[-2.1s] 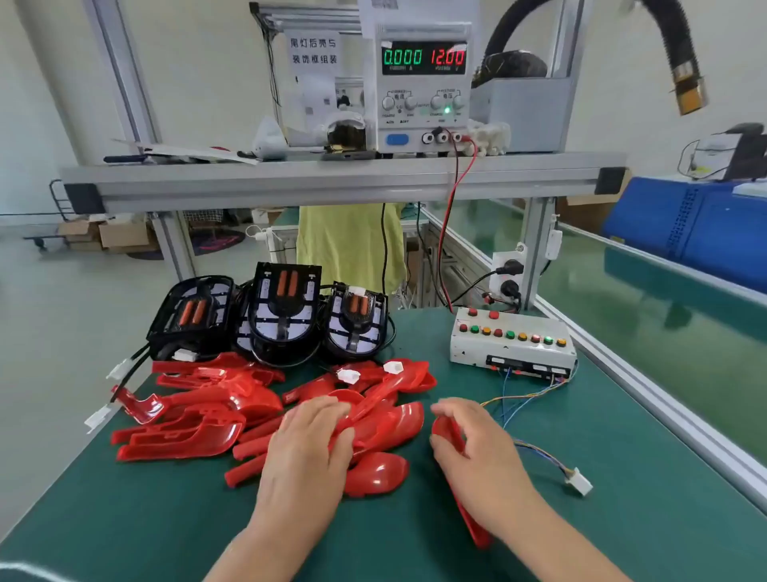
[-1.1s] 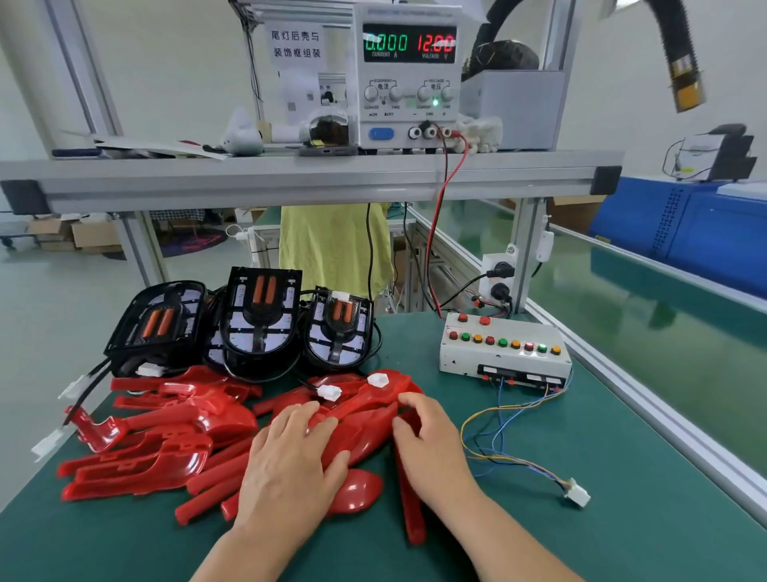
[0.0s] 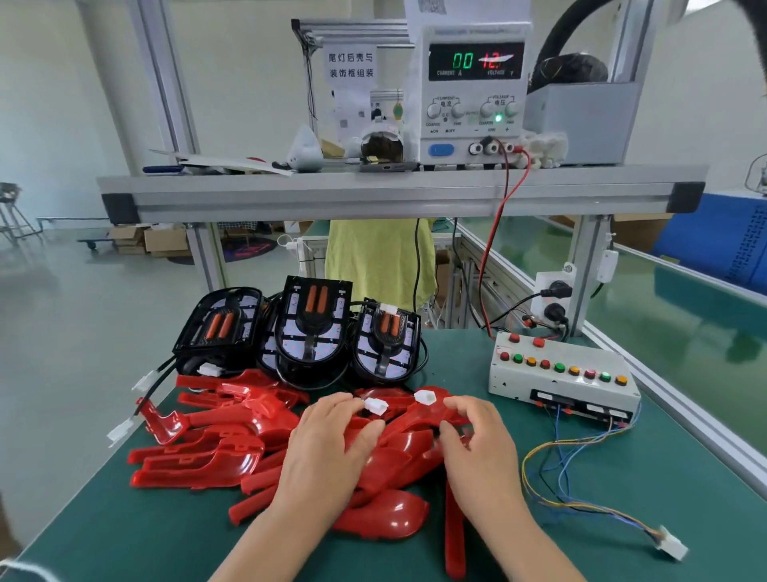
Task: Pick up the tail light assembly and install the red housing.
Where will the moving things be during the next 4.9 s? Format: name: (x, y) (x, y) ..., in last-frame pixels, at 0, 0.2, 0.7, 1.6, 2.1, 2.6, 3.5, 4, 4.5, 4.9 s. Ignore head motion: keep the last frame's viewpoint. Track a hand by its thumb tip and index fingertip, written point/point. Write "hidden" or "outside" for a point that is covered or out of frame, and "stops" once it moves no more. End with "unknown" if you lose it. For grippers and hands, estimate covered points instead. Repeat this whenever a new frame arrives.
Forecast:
black tail light assembly with cable: (314, 322) (314, 322) (314, 318) (367, 320) (426, 341) (467, 358) (464, 393) (414, 453) (465, 393) (506, 376)
left hand: (378, 420)/(366, 391) (351, 388)/(334, 355) (344, 363)/(330, 346) (411, 362)/(392, 372) (498, 383)/(474, 392) (360, 384)/(407, 418) (329, 300)/(355, 296) (277, 264)/(317, 288) (373, 358)/(400, 388) (384, 399)/(394, 408)
right hand: (441, 428)/(435, 410) (441, 440)/(430, 413) (439, 430)/(431, 407) (406, 443)/(433, 376) outside/(443, 554) (499, 385)/(471, 368) (521, 393)/(478, 394) (467, 402)/(401, 409) (537, 382)/(485, 369) (583, 382)/(542, 360)

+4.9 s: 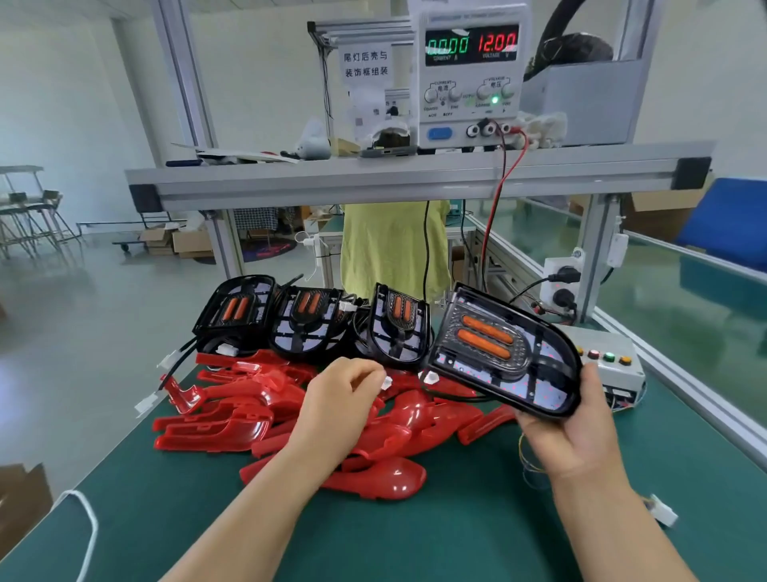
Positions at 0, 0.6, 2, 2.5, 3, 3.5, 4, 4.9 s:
black tail light assembly with cable: (503, 352) (516, 348) (454, 427) (462, 478) (454, 482) (455, 484) (449, 485) (449, 474)
curved red plastic housing: (489, 422) (515, 407) (455, 454) (499, 560) (509, 566) (500, 565) (485, 567) (486, 552)
left hand: (383, 369)/(392, 377) (477, 429)/(482, 404) (419, 459)/(436, 427) (448, 549)/(463, 505) (452, 555)/(466, 505) (451, 550)/(462, 502) (440, 543)/(449, 503) (427, 565)/(460, 500)
right hand: (580, 356)/(540, 336) (600, 359)/(558, 336) (533, 406)/(478, 400) (560, 440)/(497, 427) (551, 439)/(486, 429) (551, 441)/(489, 431) (501, 475)/(476, 427) (537, 441)/(479, 425)

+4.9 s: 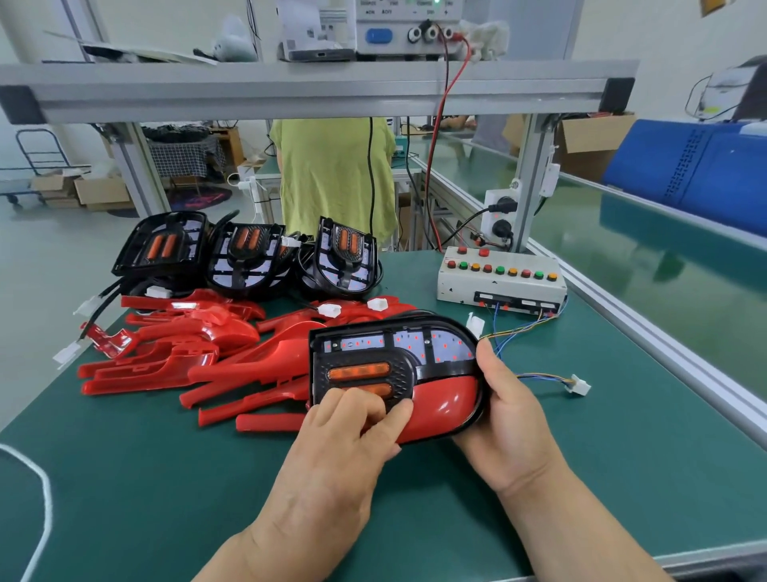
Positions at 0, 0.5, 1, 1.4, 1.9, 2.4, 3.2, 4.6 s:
left hand: (380, 456)/(408, 394) (377, 446)/(411, 392) (382, 444)/(414, 399) (375, 443)/(412, 395) (380, 444)/(410, 399) (377, 449)/(408, 399) (380, 456)/(406, 404) (401, 449)/(424, 393)

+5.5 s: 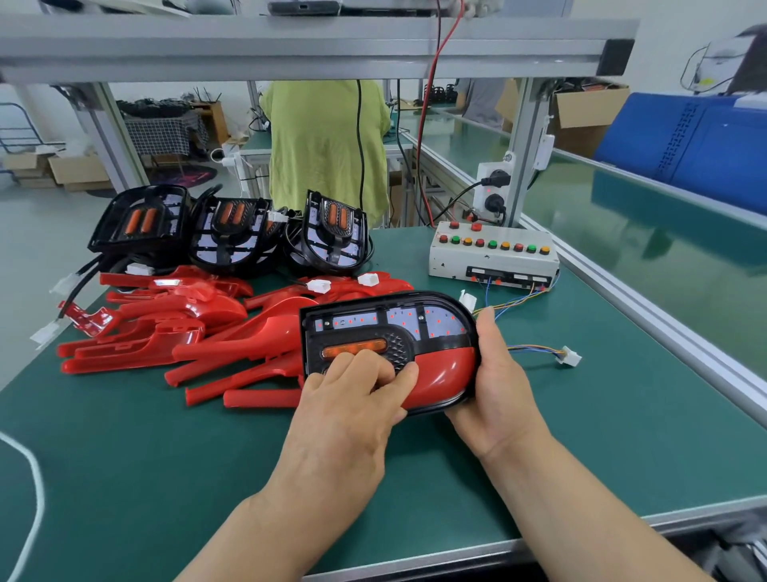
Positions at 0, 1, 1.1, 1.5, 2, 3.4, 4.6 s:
curved red plastic housing: (428, 384) (425, 381) (424, 382) (412, 386) (404, 376) (401, 379) (411, 382)
left hand: (383, 426)/(411, 371) (375, 420)/(403, 369) (375, 422)/(403, 371) (393, 411)/(393, 355) (332, 378)/(367, 385) (330, 387)/(347, 383) (144, 283)/(176, 251)
right hand: (478, 307)/(417, 316) (471, 308)/(415, 312) (468, 308)/(414, 313) (418, 354)/(417, 311) (431, 337)/(422, 307) (422, 361)/(419, 310) (440, 325)/(415, 311)

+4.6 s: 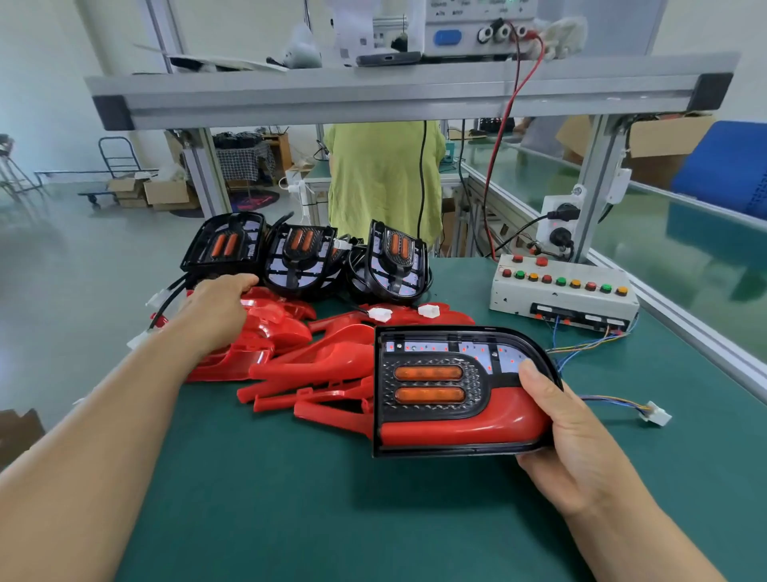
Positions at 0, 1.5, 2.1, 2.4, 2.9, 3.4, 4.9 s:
black tail light assembly with cable: (463, 392) (447, 403) (447, 405) (447, 403) (443, 401) (451, 406) (459, 403)
curved red plastic housing: (477, 425) (467, 435) (466, 436) (466, 434) (462, 432) (469, 437) (472, 437)
curved red plastic housing: (254, 319) (475, 349) (477, 349) (474, 348) (471, 349) (472, 356) (467, 355)
left hand: (225, 303)/(253, 274) (417, 346)/(450, 317) (422, 351)/(458, 319) (412, 348)/(450, 320) (408, 354)/(450, 324) (428, 355)/(456, 328) (395, 339)/(421, 343)
right hand: (512, 369)/(482, 350) (536, 354)/(480, 351) (541, 352)/(479, 350) (540, 349)/(479, 350) (532, 352)/(482, 352) (494, 365)/(479, 351) (509, 371)/(492, 350)

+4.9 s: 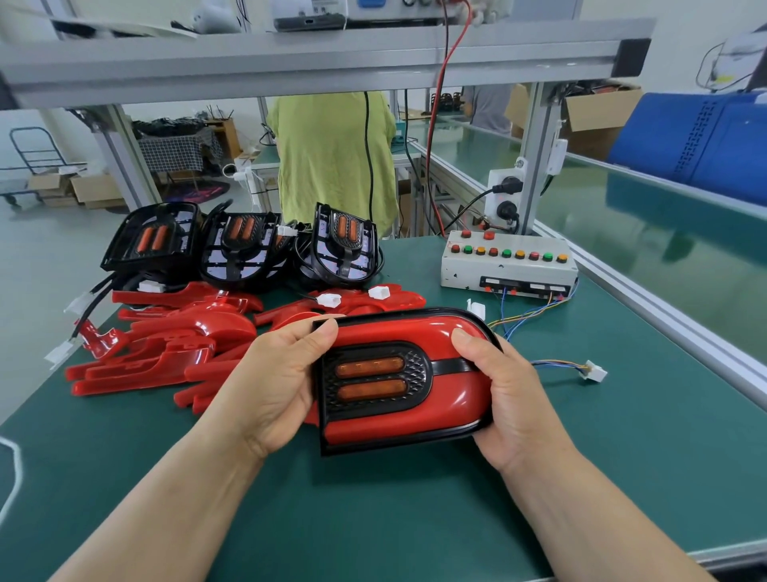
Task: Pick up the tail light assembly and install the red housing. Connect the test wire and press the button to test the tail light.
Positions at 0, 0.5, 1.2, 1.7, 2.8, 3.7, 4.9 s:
black tail light assembly with cable: (405, 382) (401, 385) (400, 385) (402, 381) (400, 377) (402, 375) (447, 351)
curved red plastic housing: (419, 414) (414, 422) (412, 418) (415, 414) (413, 413) (416, 410) (457, 380)
curved red plastic housing: (407, 332) (409, 340) (404, 337) (406, 333) (407, 329) (411, 329) (464, 307)
left hand: (337, 323)/(366, 325) (340, 322)/(368, 325) (334, 324)/(349, 322) (339, 327)/(358, 318) (331, 313)/(354, 315) (327, 316)/(355, 325) (386, 291)/(425, 312)
right hand: (451, 344)/(436, 325) (428, 348)/(427, 330) (434, 339)/(424, 324) (439, 335)/(427, 326) (432, 359)/(430, 321) (475, 308)/(455, 303) (528, 241)/(498, 195)

